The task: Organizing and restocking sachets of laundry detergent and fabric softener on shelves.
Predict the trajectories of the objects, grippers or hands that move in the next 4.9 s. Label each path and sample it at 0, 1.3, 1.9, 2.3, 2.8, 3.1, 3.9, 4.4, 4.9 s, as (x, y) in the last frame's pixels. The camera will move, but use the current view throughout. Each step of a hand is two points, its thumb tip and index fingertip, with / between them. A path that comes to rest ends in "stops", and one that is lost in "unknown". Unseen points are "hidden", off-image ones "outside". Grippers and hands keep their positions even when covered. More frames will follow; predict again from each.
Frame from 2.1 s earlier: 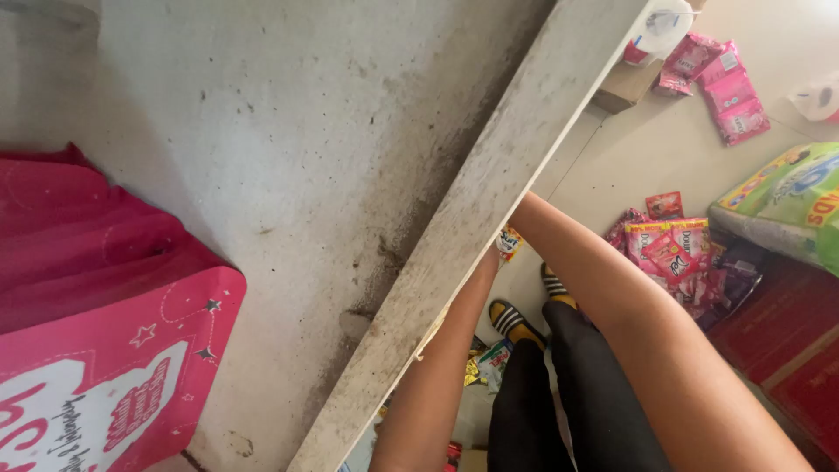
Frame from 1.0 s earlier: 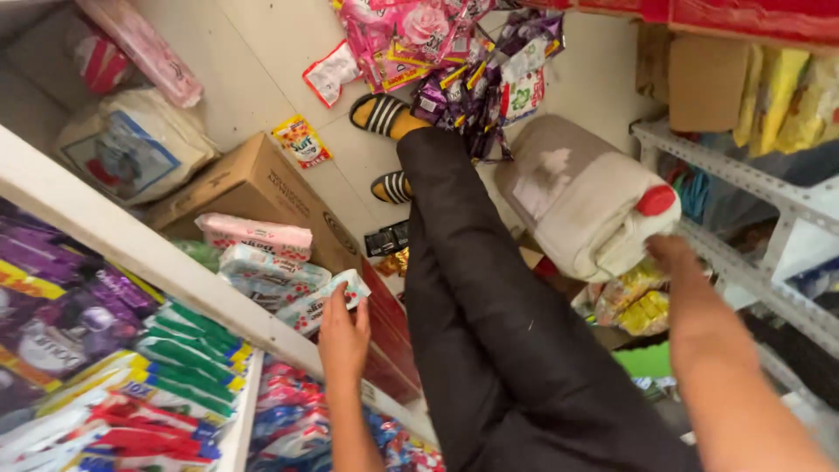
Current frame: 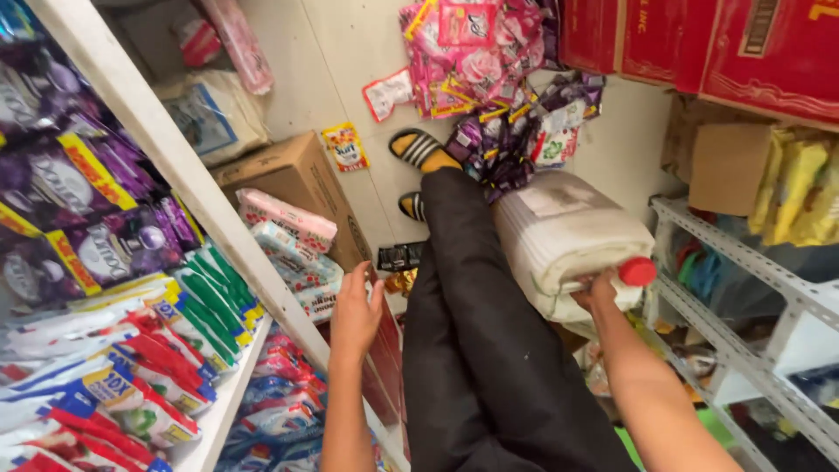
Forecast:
white plastic jug with red cap: (572, 243) hidden (486, 171) (486, 171) (486, 171) hidden hidden hidden hidden
white and red Ariel sachet strip: (557, 135) (516, 133) (510, 118) (520, 117) (528, 146) (493, 215) outside outside hidden
right hand: (613, 267)/(594, 271) (516, 146)/(513, 141) (521, 110)/(518, 97) (532, 122)/(532, 110) (542, 161)/(522, 139) (519, 257)/(491, 251) outside unknown

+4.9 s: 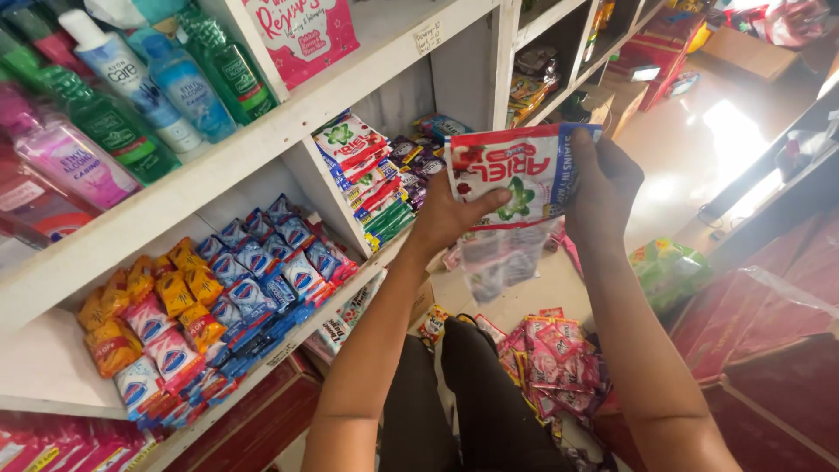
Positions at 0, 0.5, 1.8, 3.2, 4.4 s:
white and red Ariel sachet strip: (514, 190) (505, 163) (483, 293) (368, 149) hidden
left hand: (504, 192)/(491, 164) (490, 139)/(492, 131) (472, 276)/(463, 258) (350, 169)/(334, 158) (400, 292)/(424, 286)
right hand: (580, 135)/(567, 137) (525, 273)/(520, 228) (527, 275)/(501, 266) (368, 118)/(363, 124) (548, 390)/(547, 393)

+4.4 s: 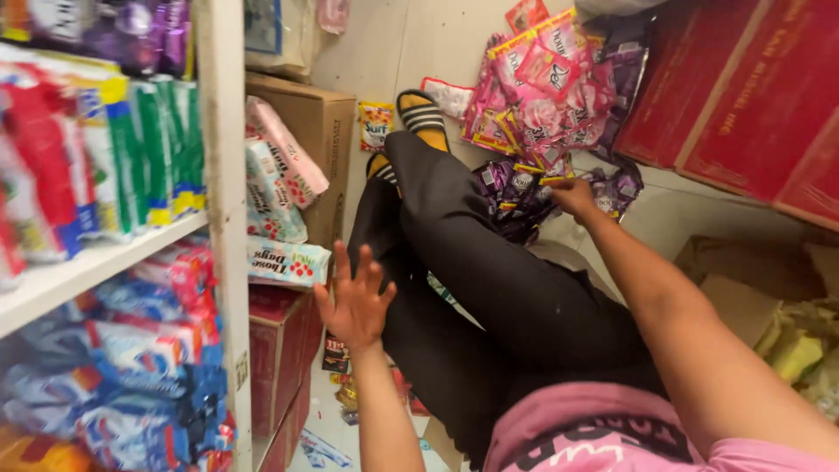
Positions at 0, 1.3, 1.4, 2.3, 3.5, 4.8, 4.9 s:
pink Downy sachet strip: (544, 81) (544, 81) (544, 81) (557, 83) (562, 89) outside outside
left hand: (314, 291)/(341, 245) (311, 303)/(330, 264) (316, 311)/(336, 272) (315, 323)/(331, 287) (329, 331)/(352, 295) outside outside
right hand: (551, 185)/(549, 185) (540, 198)/(537, 171) (536, 185)/(537, 164) (571, 127)/(568, 136) (560, 129)/(565, 123) unknown

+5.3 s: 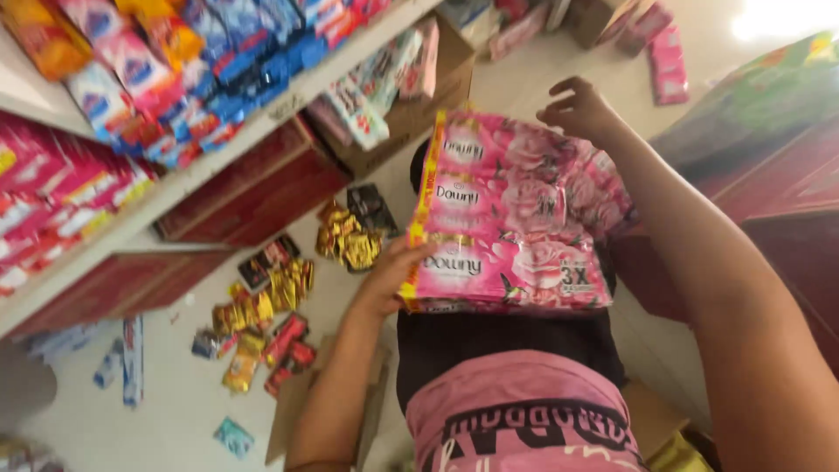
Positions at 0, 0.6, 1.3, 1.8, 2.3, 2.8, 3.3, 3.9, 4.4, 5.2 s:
pink Downy sachet strip: (511, 216) (503, 221) (501, 227) (425, 166) (490, 214) (525, 11) stops
left hand: (433, 247)/(442, 234) (435, 247)/(425, 232) (513, 150)/(506, 137) (336, 97)/(346, 97) (374, 239)/(373, 238) (403, 132)/(390, 116) outside outside outside outside
right hand: (549, 104)/(557, 92) (595, 232)/(595, 269) (558, 314)/(561, 302) (560, 284)/(558, 271) (564, 183)/(571, 154) (592, 14)/(576, 17) outside outside outside outside

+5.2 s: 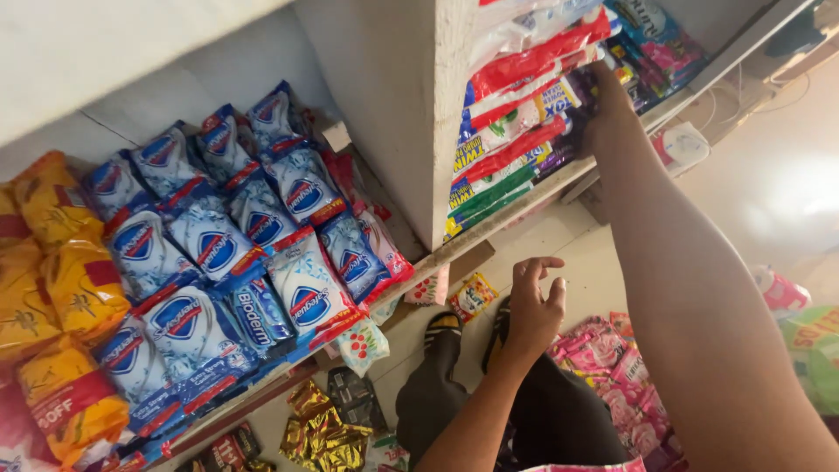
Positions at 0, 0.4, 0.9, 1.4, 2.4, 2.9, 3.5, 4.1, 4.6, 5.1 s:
purple Downy sachet bundle: (587, 89) (580, 68) (560, 71) (652, 105) (606, 338) (565, 306) stops
purple Downy sachet bundle: (588, 46) (588, 46) (588, 46) (588, 46) (588, 46) (588, 46) (516, 71) (556, 84) (712, 266) (559, 308)
purple Downy sachet bundle: (625, 81) (625, 81) (625, 81) (625, 81) (625, 81) (625, 81) (625, 81) (625, 81) (625, 81) (595, 81)
left hand: (560, 283)/(558, 264) (565, 290)/(563, 272) (567, 311)/(567, 294) (568, 305)/(561, 290) (576, 313)/(595, 320) (630, 213)/(617, 182) (557, 231)/(522, 197) (576, 206)/(579, 198) (580, 264)/(582, 247) (611, 87)/(562, 103)
right hand: (584, 61)/(572, 78) (558, 56)/(578, 62) (537, 57)/(546, 48) (676, 51)/(682, 48) (614, 379)/(618, 365) (624, 256)/(653, 238) (519, 104)/(540, 74) (539, 135)/(606, 63) (714, 311)/(728, 238) (572, 353)/(575, 320)

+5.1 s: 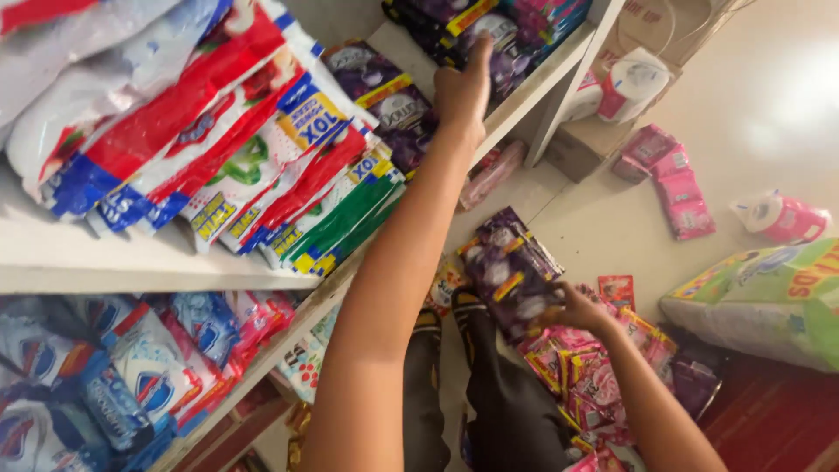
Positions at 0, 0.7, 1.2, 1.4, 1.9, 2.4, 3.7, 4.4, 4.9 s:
purple Downy sachet bundle: (511, 273) (519, 256) stops
purple Downy sachet bundle: (478, 33) (483, 101) (533, 308) (513, 264) (525, 242) stops
purple Downy sachet bundle: (391, 108) (391, 108) (391, 108) (415, 131) (447, 90) (579, 282) (586, 387) stops
left hand: (495, 35)/(465, 61) (494, 121)/(483, 98) (548, 313)/(546, 300) (564, 322)/(524, 306) (539, 347)/(539, 324) (466, 443)/(463, 407) (338, 398)/(316, 381) outside/(358, 436) (526, 394)/(528, 367)
right hand: (546, 311)/(549, 277) (660, 223)/(664, 206) (390, 73)/(415, 84) (378, 82)/(412, 99) (444, 61)/(454, 37) (593, 277)/(592, 272) (576, 367)/(567, 352) (701, 454)/(680, 406) (586, 363)/(575, 337)

